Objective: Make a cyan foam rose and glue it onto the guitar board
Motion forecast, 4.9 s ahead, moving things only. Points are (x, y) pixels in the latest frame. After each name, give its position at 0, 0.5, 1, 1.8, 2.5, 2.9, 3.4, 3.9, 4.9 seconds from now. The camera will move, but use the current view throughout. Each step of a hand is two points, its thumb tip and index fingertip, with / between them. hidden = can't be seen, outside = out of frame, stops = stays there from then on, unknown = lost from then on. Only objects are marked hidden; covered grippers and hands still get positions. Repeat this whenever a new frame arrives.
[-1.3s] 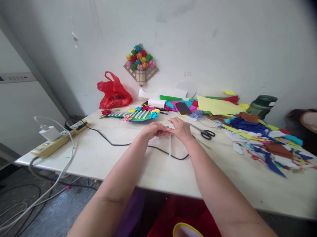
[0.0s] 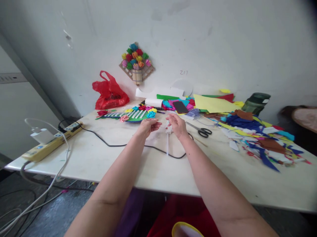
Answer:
left hand: (158, 120)/(158, 121) (162, 116)/(160, 122) (163, 117)/(162, 122) (161, 115)/(159, 121) stops
right hand: (169, 116)/(167, 115) (181, 109)/(166, 111) (173, 112)/(162, 110) (162, 119)/(161, 110) (176, 110)/(166, 107) (164, 115)/(161, 109) (178, 111)/(164, 109) (170, 112)/(162, 109) (167, 117)/(166, 121)

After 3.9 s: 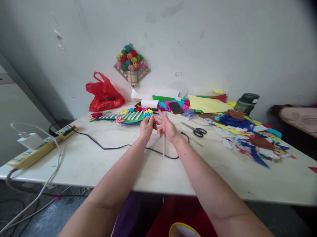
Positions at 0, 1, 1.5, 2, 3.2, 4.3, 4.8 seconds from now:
left hand: (154, 114)/(155, 121) (155, 115)/(152, 125) (156, 115)/(154, 121) (158, 117)/(155, 127) (160, 119)/(160, 126) (160, 121)/(158, 125) (156, 115)/(154, 125)
right hand: (166, 113)/(158, 110) (163, 118)/(162, 122) (155, 125)/(152, 123) (164, 115)/(166, 124) (160, 123)/(156, 123) (161, 124)/(155, 122) (155, 121)/(155, 123)

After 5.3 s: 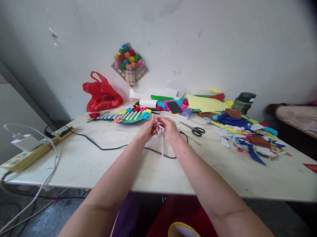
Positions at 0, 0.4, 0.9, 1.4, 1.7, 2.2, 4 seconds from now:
white hot glue gun with black cord: (162, 130) (162, 130) (162, 130) (162, 130) (162, 130) (162, 130) (151, 124)
left hand: (153, 114)/(157, 126) (155, 116)/(156, 124) (157, 120)/(156, 124) (155, 118)/(151, 124) (155, 118)/(152, 123) (152, 118)/(151, 123) (148, 123)/(148, 126)
right hand: (161, 118)/(161, 121) (163, 116)/(164, 118) (162, 115)/(165, 123) (164, 114)/(167, 123) (180, 107)/(180, 117) (171, 115)/(169, 115) (154, 126)/(157, 122)

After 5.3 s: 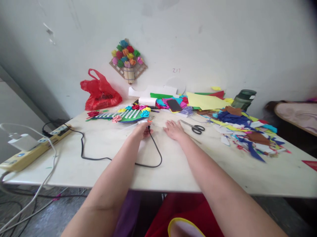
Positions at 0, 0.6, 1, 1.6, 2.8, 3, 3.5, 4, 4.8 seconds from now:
left hand: (151, 123)/(150, 127) (154, 126)/(152, 130) (156, 127)/(151, 127) (164, 132)/(165, 128) (169, 127)/(167, 124) stops
right hand: (164, 127)/(166, 123) (183, 124)/(186, 121) (173, 126)/(176, 120) (180, 125)/(181, 122) (184, 116)/(184, 115) (183, 115)/(184, 114) (180, 115)/(181, 116) unknown

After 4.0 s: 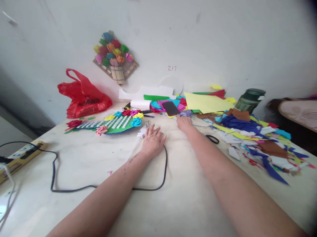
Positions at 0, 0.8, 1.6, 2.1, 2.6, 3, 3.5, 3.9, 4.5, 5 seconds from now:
black smartphone: (170, 109) (170, 109) (170, 109) (170, 109) (170, 108) (169, 108) (169, 107) (170, 107) (180, 108) (181, 109)
left hand: (165, 137)/(164, 135) (164, 137)/(163, 135) (164, 137)/(163, 133) (164, 136)/(163, 133) (164, 136)/(163, 132) (163, 136)/(163, 131) (163, 135)/(162, 131) (160, 132)/(157, 124) stops

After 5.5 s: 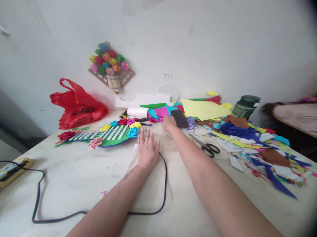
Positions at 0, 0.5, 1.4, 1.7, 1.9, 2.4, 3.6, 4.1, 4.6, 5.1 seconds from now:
white hot glue gun with black cord: (137, 145) (137, 145) (137, 145) (137, 145) (137, 145) (146, 147) (142, 149) (143, 142) (145, 146) (143, 146)
magenta foam square: (162, 112) (162, 112) (157, 121) (166, 135) (168, 145) (172, 162) (172, 160) (172, 159) (176, 156) (177, 157)
left hand: (157, 142)/(155, 134) (157, 141)/(154, 133) (161, 145)/(160, 136) (163, 147)/(162, 145) (163, 148)/(163, 146) (144, 149)/(143, 140) (163, 154)/(158, 151) (150, 152)/(153, 145) (153, 140)/(154, 142) (163, 153)/(157, 143)
right hand: (164, 121)/(162, 119) (164, 122)/(162, 119) (163, 127)/(163, 117) (168, 133)/(167, 123) (170, 137)/(169, 128) (175, 141)/(170, 136) (176, 143)/(170, 138) (176, 142)/(171, 137) (177, 141)/(174, 132) (176, 141)/(175, 131)

